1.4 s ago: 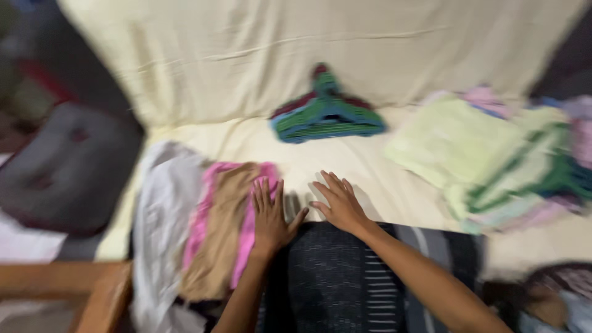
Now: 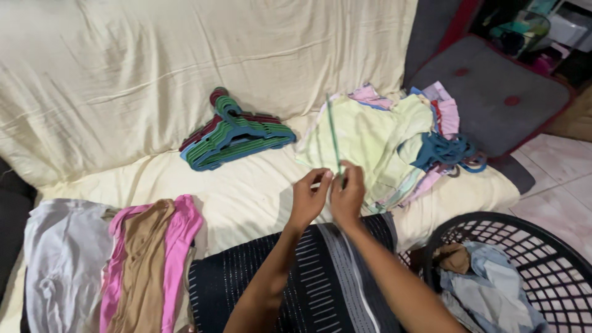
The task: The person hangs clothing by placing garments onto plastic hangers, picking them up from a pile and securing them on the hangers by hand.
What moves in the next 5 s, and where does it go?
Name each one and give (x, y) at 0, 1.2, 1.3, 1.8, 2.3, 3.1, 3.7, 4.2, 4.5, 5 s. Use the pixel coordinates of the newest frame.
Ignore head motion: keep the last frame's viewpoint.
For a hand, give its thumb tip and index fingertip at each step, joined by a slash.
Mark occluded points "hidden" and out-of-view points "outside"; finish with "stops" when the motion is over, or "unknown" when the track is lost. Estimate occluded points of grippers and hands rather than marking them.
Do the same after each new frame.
green plastic hanger: (335, 143) (228, 137) (227, 137) (228, 136) (232, 139) stops
pale yellow-green shirt: (368, 143) (368, 143) (368, 143) (368, 143) (368, 143) (349, 139) (336, 155) (272, 192) (269, 206) (273, 207)
dark blue plastic hanger: hidden hidden hidden hidden hidden (401, 142) (326, 135) (255, 175) (258, 195) (291, 191)
left hand: (329, 174)/(330, 171) (206, 156)/(209, 151) (206, 155)/(209, 150) (219, 151)/(211, 144) (310, 153)/(310, 152) (363, 181)/(364, 173) (274, 177)/(278, 171) (208, 220)/(208, 217) (206, 229)/(207, 230) (195, 223)/(197, 221)
right hand: (337, 174)/(341, 163) (276, 142)/(277, 137) (275, 142)/(278, 136) (283, 142)/(285, 135) (340, 147)/(341, 138) (408, 167)/(409, 165) (334, 150)/(336, 147) (277, 182)/(284, 169) (264, 196)/(264, 187) (302, 196)/(297, 190)

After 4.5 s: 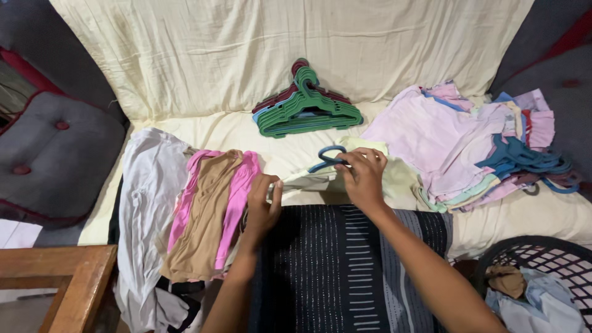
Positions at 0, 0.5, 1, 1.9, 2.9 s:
pale yellow-green shirt: (333, 178) (336, 180) (341, 175) (342, 179) (352, 184)
dark blue plastic hanger: (330, 163) (360, 167) (379, 157) (382, 164) (370, 178)
left hand: (278, 183)/(278, 183) (269, 175)/(271, 174) (266, 164)/(268, 164) (268, 175)/(275, 175) (295, 186)/(295, 181)
right hand: (336, 166)/(338, 157) (370, 175)/(366, 168) (391, 161)/(391, 154) (392, 169)/(394, 166) (380, 182)/(381, 179)

